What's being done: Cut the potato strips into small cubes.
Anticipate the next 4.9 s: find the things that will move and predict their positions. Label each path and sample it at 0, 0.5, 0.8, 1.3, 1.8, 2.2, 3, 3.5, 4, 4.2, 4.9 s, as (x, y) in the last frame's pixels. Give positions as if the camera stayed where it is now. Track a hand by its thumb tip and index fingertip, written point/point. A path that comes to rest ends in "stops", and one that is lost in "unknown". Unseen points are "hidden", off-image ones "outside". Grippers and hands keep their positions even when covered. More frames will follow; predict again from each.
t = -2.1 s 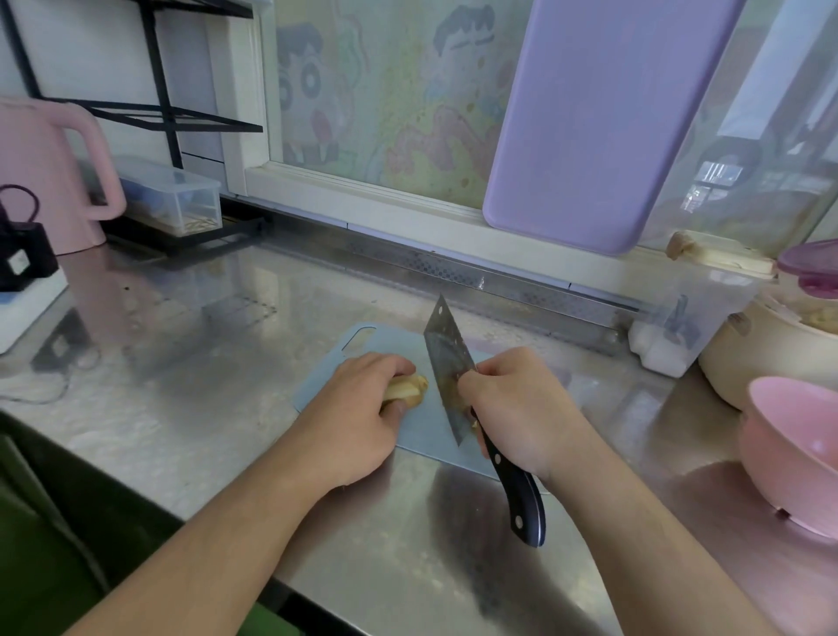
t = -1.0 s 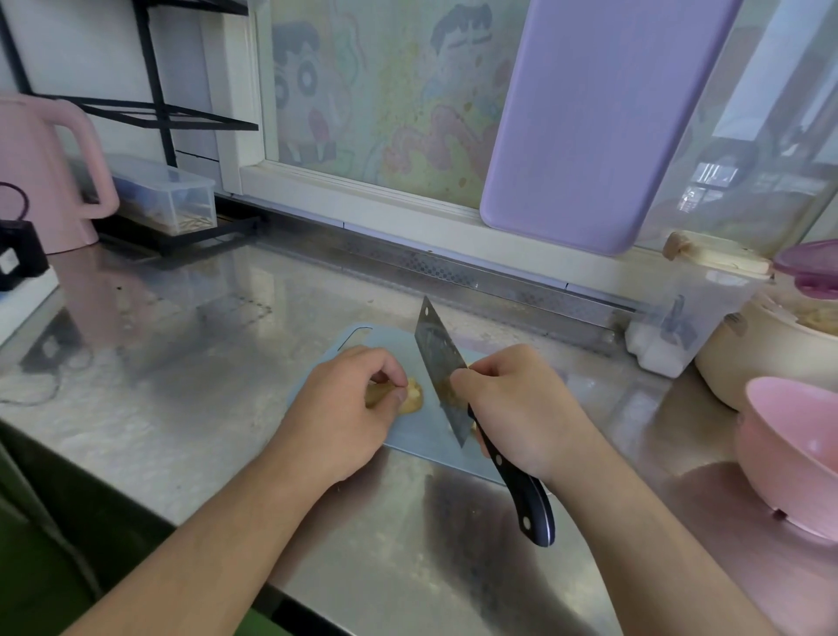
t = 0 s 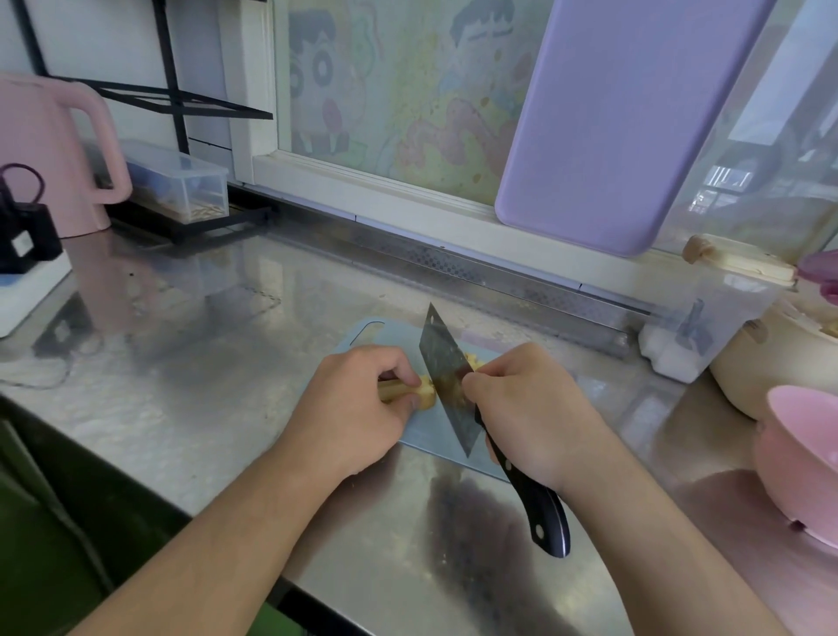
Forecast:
black-handled steel cleaver: (453, 380) (451, 366) (448, 370) (438, 378) (444, 366) (442, 375) (443, 369) (439, 391) (454, 366) (451, 369) (446, 395)
right hand: (482, 391)/(502, 412) (480, 377)/(489, 397) (476, 378)/(502, 406) (458, 374)/(463, 399) (474, 375)/(489, 400) (469, 382)/(485, 400) (473, 380)/(501, 405) (470, 396)/(484, 412) (486, 379)/(509, 410) (482, 382)/(511, 409) (469, 390)/(481, 412)

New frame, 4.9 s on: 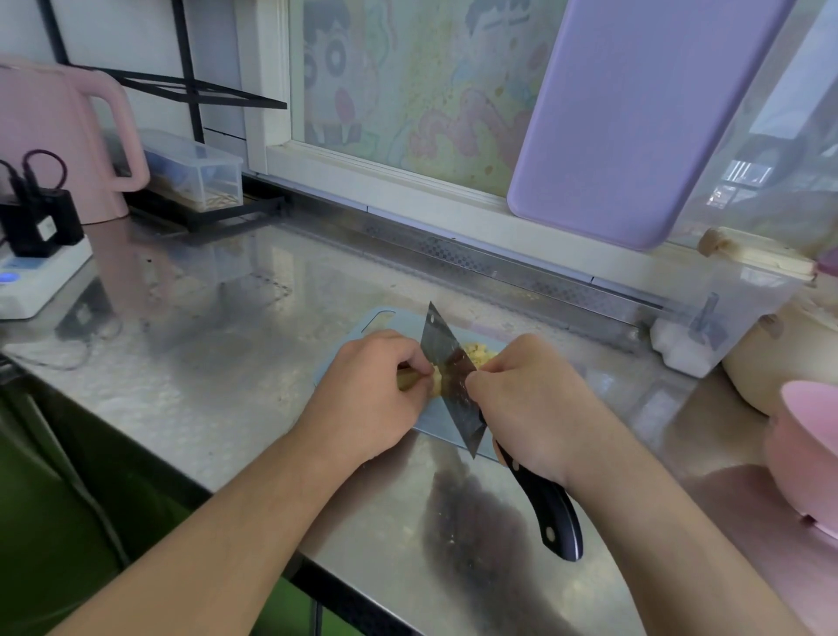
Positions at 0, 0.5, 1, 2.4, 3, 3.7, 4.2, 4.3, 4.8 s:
black-handled steel cleaver: (457, 382) (460, 350) (450, 370) (448, 367) (446, 367) (443, 379) (447, 380) (446, 379) (454, 362)
right hand: (479, 377)/(491, 398) (490, 359)/(516, 394) (484, 381)/(506, 391) (481, 378)/(511, 400) (477, 375)/(505, 399) (478, 386)/(497, 401) (481, 390)/(502, 410) (480, 388)/(502, 407) (488, 374)/(506, 401)

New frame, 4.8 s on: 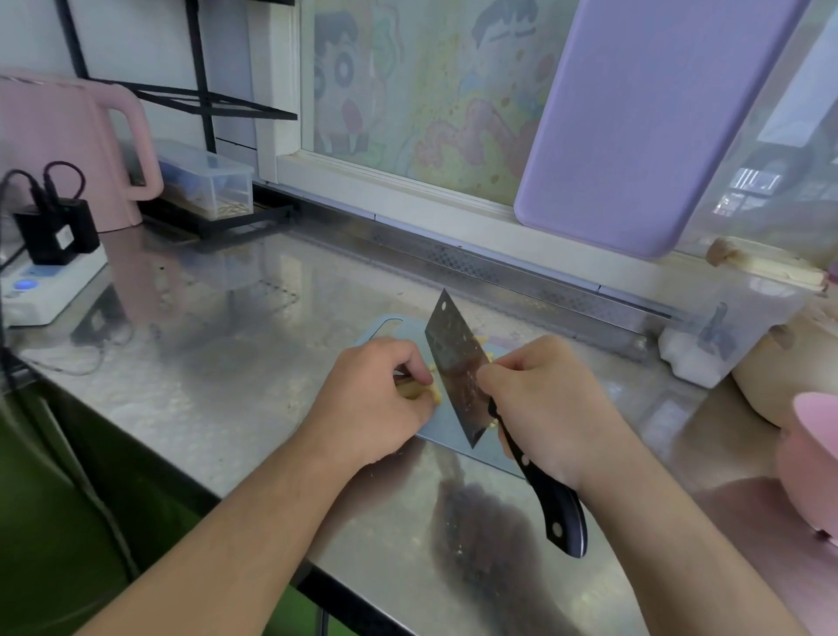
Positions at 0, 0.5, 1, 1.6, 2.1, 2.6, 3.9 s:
black-handled steel cleaver: (462, 371) (451, 373) (449, 388) (455, 374) (450, 373) (449, 390) (445, 390)
right hand: (496, 383)/(513, 411) (486, 382)/(514, 409) (483, 401)/(499, 411) (489, 385)/(511, 413) (485, 386)/(515, 411) (483, 402)/(508, 420) (478, 396)/(489, 414)

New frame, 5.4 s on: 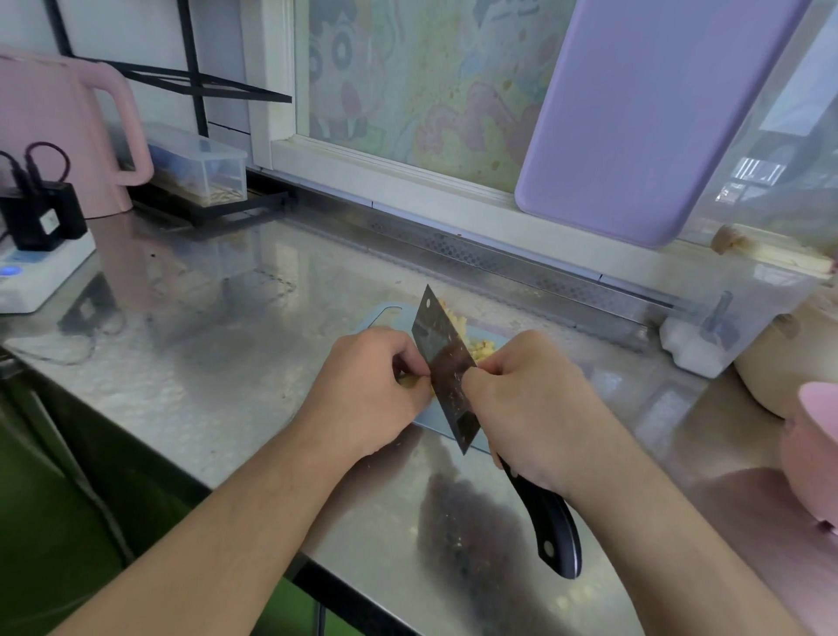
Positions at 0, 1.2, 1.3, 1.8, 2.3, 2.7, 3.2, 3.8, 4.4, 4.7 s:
black-handled steel cleaver: (449, 372) (454, 365) (450, 366) (441, 376) (448, 385) (455, 375) (446, 371) (438, 386) (447, 368) (440, 378)
left hand: (422, 379)/(427, 380) (419, 382)/(421, 373) (418, 382)/(419, 375) (417, 384)/(418, 380) (417, 381)/(421, 379) (417, 382)/(420, 371) (413, 383)/(414, 377) (410, 383)/(413, 377) (407, 380)/(410, 370) (406, 380)/(407, 368)
right hand: (487, 385)/(511, 408) (493, 378)/(522, 409) (486, 376)/(517, 410) (481, 390)/(497, 412) (482, 391)/(502, 414) (494, 389)/(525, 408) (480, 379)/(512, 416) (473, 394)/(486, 410) (484, 381)/(513, 411) (477, 385)/(509, 415)

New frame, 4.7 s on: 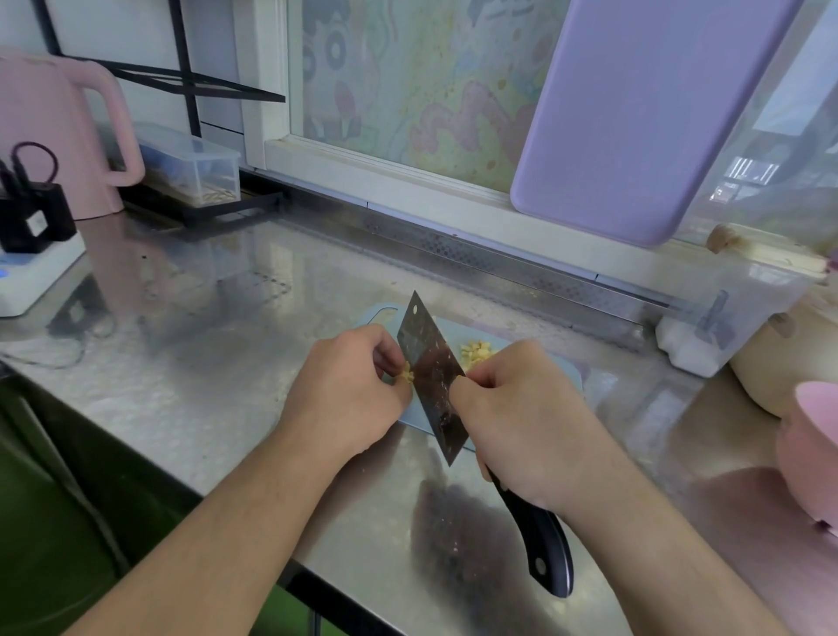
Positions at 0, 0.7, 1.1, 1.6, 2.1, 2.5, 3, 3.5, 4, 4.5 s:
black-handled steel cleaver: (435, 380) (446, 369) (430, 391) (444, 373) (430, 385) (436, 391) (453, 344) (469, 389) (483, 396) (497, 380)
bunch of cut potato pieces: (405, 375) (411, 376) (402, 379) (405, 375) (400, 375) (407, 378) (451, 387) stops
left hand: (402, 382)/(402, 370) (401, 382)/(401, 367) (388, 373)/(395, 362) (397, 379)/(404, 367) (372, 375)/(394, 360) (400, 382)/(407, 372) (414, 388)/(426, 387) (447, 362)/(453, 365) (476, 379)/(470, 376) (497, 359)/(487, 353)
right hand: (472, 387)/(505, 417) (485, 382)/(514, 411) (463, 390)/(481, 416) (479, 381)/(513, 416) (469, 395)/(490, 420) (471, 399)/(497, 427) (465, 366)/(479, 378) (464, 389)/(482, 379) (465, 427)/(508, 384) (499, 416)/(546, 405)

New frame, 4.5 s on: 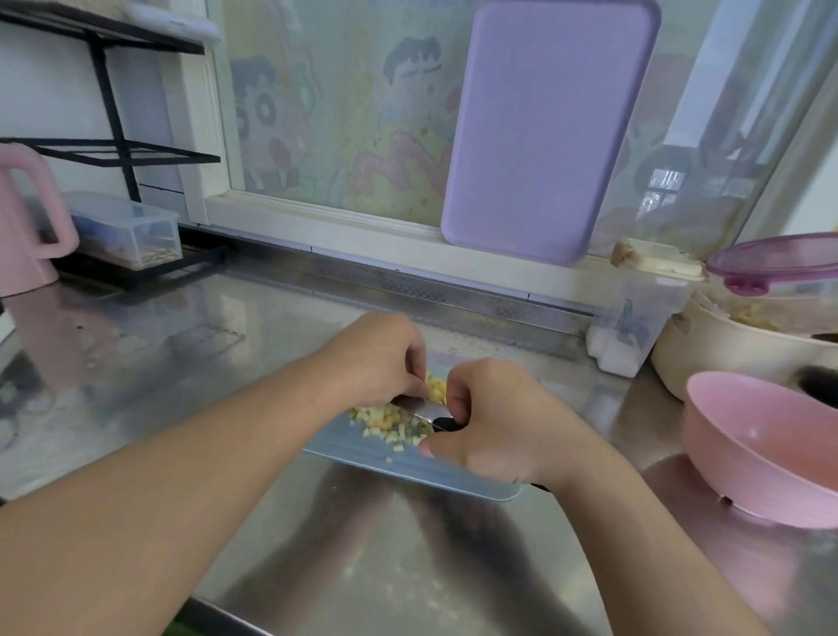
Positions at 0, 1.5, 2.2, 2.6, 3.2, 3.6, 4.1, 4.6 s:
black-handled steel cleaver: (422, 409) (411, 414) (414, 408) (411, 409) (411, 423) (405, 419) (402, 416) (407, 399)
left hand: (429, 387)/(419, 383) (374, 391)/(377, 385) (345, 372)/(352, 365) (358, 371)/(345, 368) (395, 402)/(369, 396) (409, 404)/(388, 396) (404, 352)/(385, 386) (340, 267)/(358, 292)
right hand: (426, 443)/(466, 427) (432, 450)/(475, 431) (441, 449)/(490, 426) (441, 449)/(485, 423) (433, 457)/(474, 429) (428, 454)/(469, 426) (426, 454)/(469, 427) (432, 434)/(467, 414)

